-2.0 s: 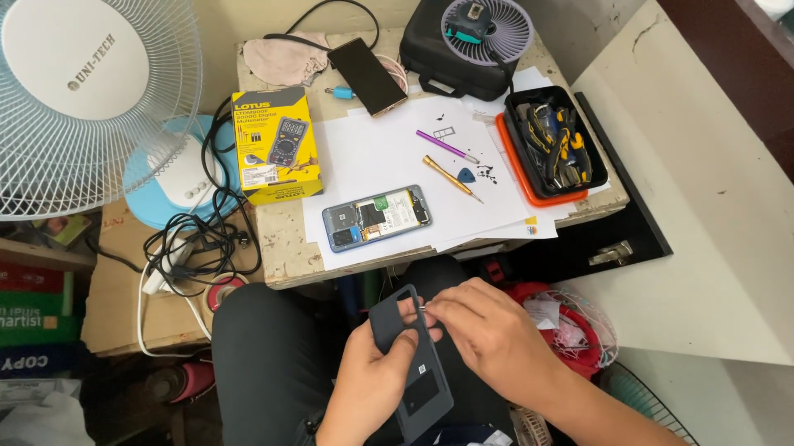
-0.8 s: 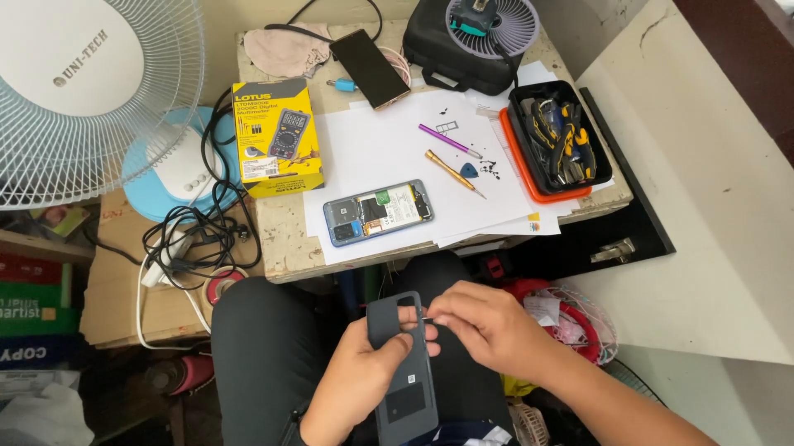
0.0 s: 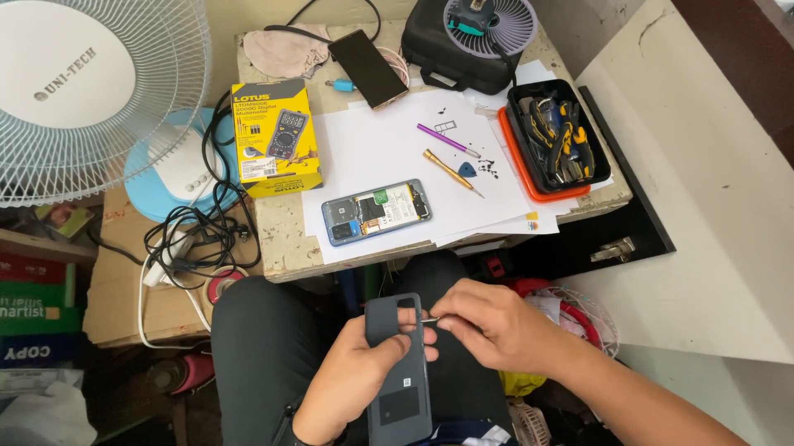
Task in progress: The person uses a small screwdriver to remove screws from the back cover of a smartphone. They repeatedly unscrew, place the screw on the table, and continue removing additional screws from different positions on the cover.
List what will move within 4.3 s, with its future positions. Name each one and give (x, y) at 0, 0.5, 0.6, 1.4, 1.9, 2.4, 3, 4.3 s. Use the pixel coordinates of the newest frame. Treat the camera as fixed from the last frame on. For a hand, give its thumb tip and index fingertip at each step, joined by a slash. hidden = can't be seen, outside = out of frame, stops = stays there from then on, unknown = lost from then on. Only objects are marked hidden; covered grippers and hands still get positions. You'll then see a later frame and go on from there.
dark gray phone back cover: (399, 372) (399, 373) (399, 374) (396, 374) (400, 355) (400, 352) (398, 354) (411, 356)
thin metal tweezers: (438, 321) (451, 324) (450, 325) (443, 322) (451, 316) (521, 206) (508, 189) (424, 303)
left hand: (408, 330)/(425, 316) (407, 336)/(424, 323) (406, 335)/(426, 324) (406, 338)/(423, 324) (406, 324)/(418, 297) (405, 318)/(415, 305) (401, 318)/(412, 305) (410, 324)/(425, 297)
right hand: (446, 321)/(434, 317) (445, 331)/(445, 326) (443, 328)/(441, 328) (440, 325)/(444, 326) (446, 322)/(438, 310) (508, 204)/(503, 204) (503, 187)/(507, 188) (432, 318)/(421, 299)

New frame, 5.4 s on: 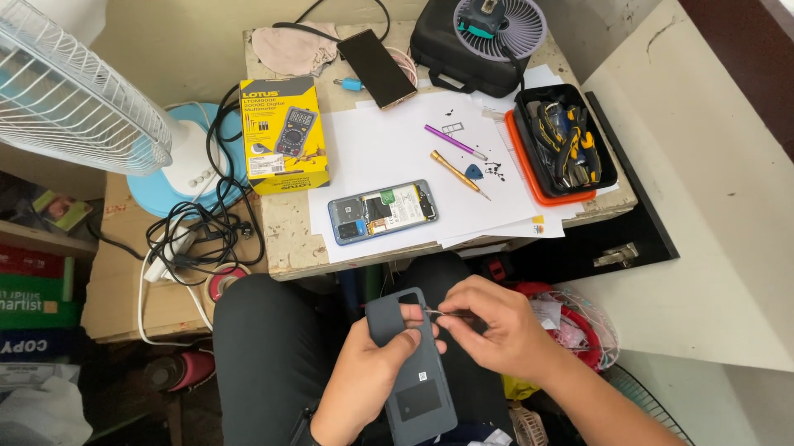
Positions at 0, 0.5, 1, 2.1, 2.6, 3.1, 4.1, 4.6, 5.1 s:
dark gray phone back cover: (413, 368) (414, 368) (416, 370) (415, 372) (414, 369) (405, 364) (400, 355) (410, 360) (410, 365)
thin metal tweezers: (449, 313) (454, 314) (449, 313) (445, 312) (456, 299) hidden hidden (431, 314) (431, 311)
left hand: (416, 326)/(425, 315) (418, 328)/(427, 316) (423, 328)/(432, 319) (420, 333)/(431, 321) (418, 330)/(425, 318) (412, 332)/(417, 321) (403, 319)/(408, 300) (409, 325)/(423, 302) (410, 330)/(428, 312)
right hand: (441, 318)/(442, 313) (448, 321)/(446, 316) (450, 316)/(447, 313) (448, 313)/(438, 312) (462, 301)/(451, 301) (521, 213)/(515, 217) (496, 251)/(482, 235) (438, 319)/(432, 306) (438, 319)/(429, 317)

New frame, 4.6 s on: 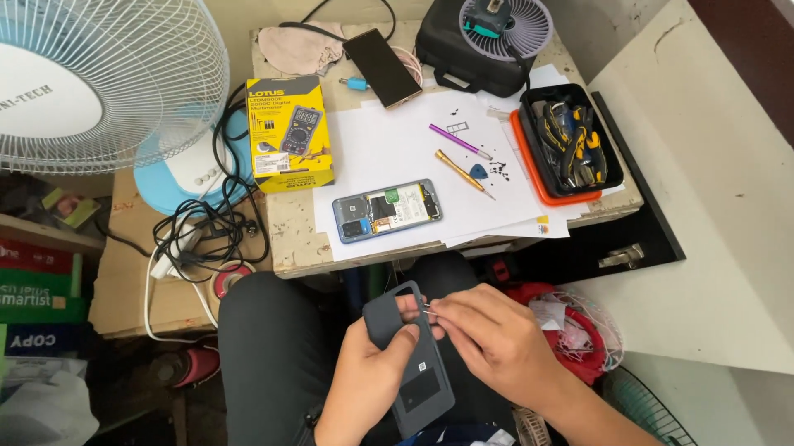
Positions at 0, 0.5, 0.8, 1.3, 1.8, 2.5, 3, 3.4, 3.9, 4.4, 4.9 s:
thin metal tweezers: (435, 313) (435, 311) (435, 311) (440, 315) (447, 319) (447, 316) (447, 320) (445, 317) (445, 314) (447, 313) (454, 313)
left hand: (412, 324)/(427, 302) (414, 329)/(432, 311) (413, 329)/(429, 313) (416, 327)/(428, 311) (420, 329)/(431, 316) stops

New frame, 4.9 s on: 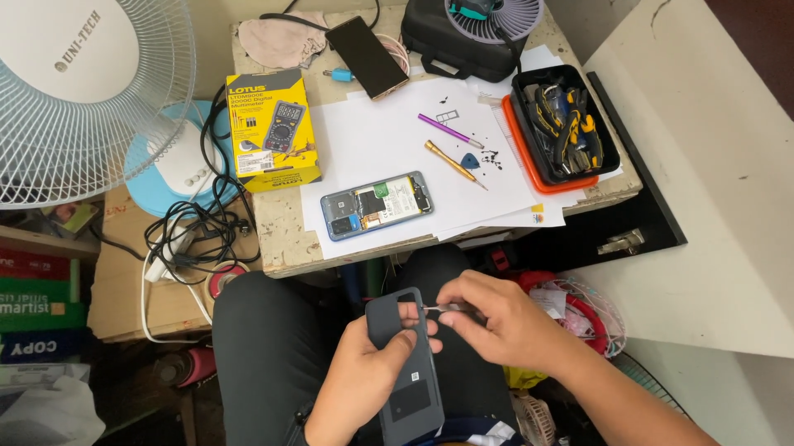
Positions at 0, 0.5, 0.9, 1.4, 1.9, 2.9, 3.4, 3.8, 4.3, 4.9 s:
dark gray phone back cover: (407, 367) (409, 368) (409, 369) (409, 369) (404, 365) (398, 370) (402, 374) (403, 375) (390, 366) (384, 362)
thin metal tweezers: (447, 308) (442, 308) (442, 309) (442, 309) (474, 243) (523, 183) (517, 171) (518, 175) (495, 229) (459, 310)
left hand: (411, 327)/(427, 313) (413, 327)/(426, 313) (413, 328)/(428, 313) (413, 328)/(427, 316) (410, 328)/(420, 316) (406, 331)/(420, 318) (408, 335)/(424, 322) (412, 336)/(426, 323) (381, 306)/(413, 299) (340, 290)/(413, 295)
right hand: (447, 315)/(442, 309) (448, 309)/(438, 306) (446, 312)/(435, 308) (448, 304)/(431, 304) (485, 241)/(482, 236) (509, 177)/(521, 164) (515, 171)/(504, 172) (511, 176)/(506, 178) (500, 174)/(522, 158) (449, 319)/(442, 293)

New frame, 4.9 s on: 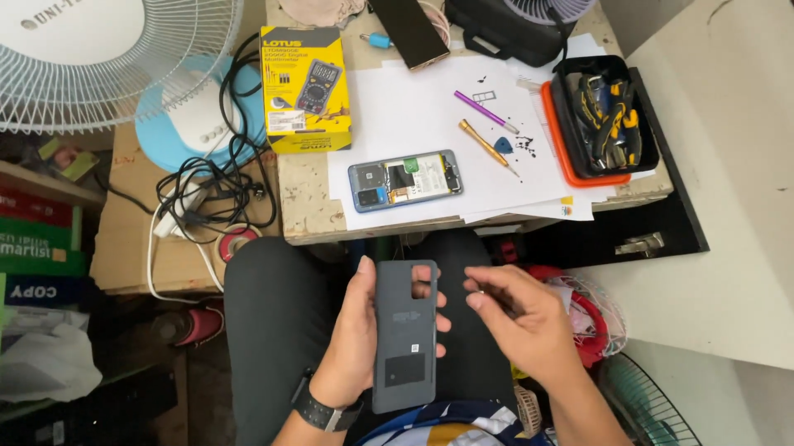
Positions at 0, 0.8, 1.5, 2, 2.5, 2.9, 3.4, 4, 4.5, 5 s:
dark gray phone back cover: (406, 336) (409, 322) (359, 285) (367, 288) (370, 286) (373, 285) (365, 283) (362, 284) (364, 277) (369, 279)
thin metal tweezers: (484, 292) (501, 283) (476, 294) (456, 312) (453, 315) (451, 319) (527, 206) (531, 142) (529, 143) (535, 143)
left hand: (368, 260)/(438, 273) (379, 271)/(423, 258) (395, 280)/(403, 248) (406, 286)/(412, 254) (408, 284)/(415, 255) (411, 285)/(418, 256) (403, 283)/(408, 252) (400, 282)/(406, 257) (399, 276)/(408, 254) (402, 279)/(415, 258)
right hand: (473, 300)/(467, 274) (481, 280)/(482, 273) (476, 305)/(465, 268) (464, 320)/(455, 306) (462, 320)/(450, 309) (460, 320)/(447, 317) (533, 217)/(529, 207) (530, 143)/(526, 144) (524, 149)/(519, 145) (531, 144)/(539, 141)

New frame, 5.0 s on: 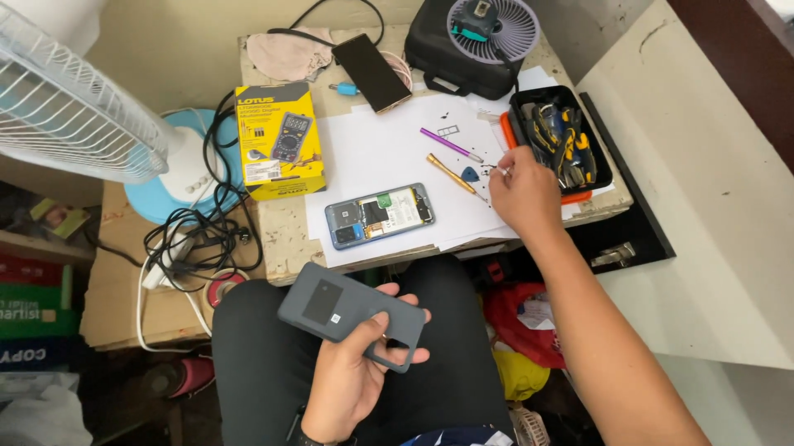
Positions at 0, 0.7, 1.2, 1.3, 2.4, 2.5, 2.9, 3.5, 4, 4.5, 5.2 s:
dark gray phone back cover: (351, 317) (360, 306) (367, 311) (368, 312) (367, 312) (368, 311) (372, 310) (373, 310) (377, 312) (382, 314) (388, 316)
thin metal tweezers: (501, 171) (433, 285) (415, 313) (416, 314) (411, 309) (411, 309) (412, 310) (417, 316) (421, 318) (426, 318) (431, 319)
left hand: (382, 314)/(395, 291) (389, 318)/(397, 291) (398, 326)/(406, 298) (400, 328)/(407, 300) (397, 327)/(407, 301) (397, 327)/(409, 303) (399, 326)/(412, 306) (398, 328)/(414, 308) (401, 330)/(415, 309) (403, 333)/(417, 311) (409, 334)/(424, 315)
right hand: (497, 172)/(505, 170) (438, 296)/(424, 275) (425, 321)/(414, 308) (425, 320)/(414, 309) (423, 316)/(409, 306) (422, 316)/(410, 306) (425, 316)/(410, 311) (429, 312)/(410, 308) (425, 318)/(425, 324) (435, 319)/(424, 314) (437, 321)/(429, 318)

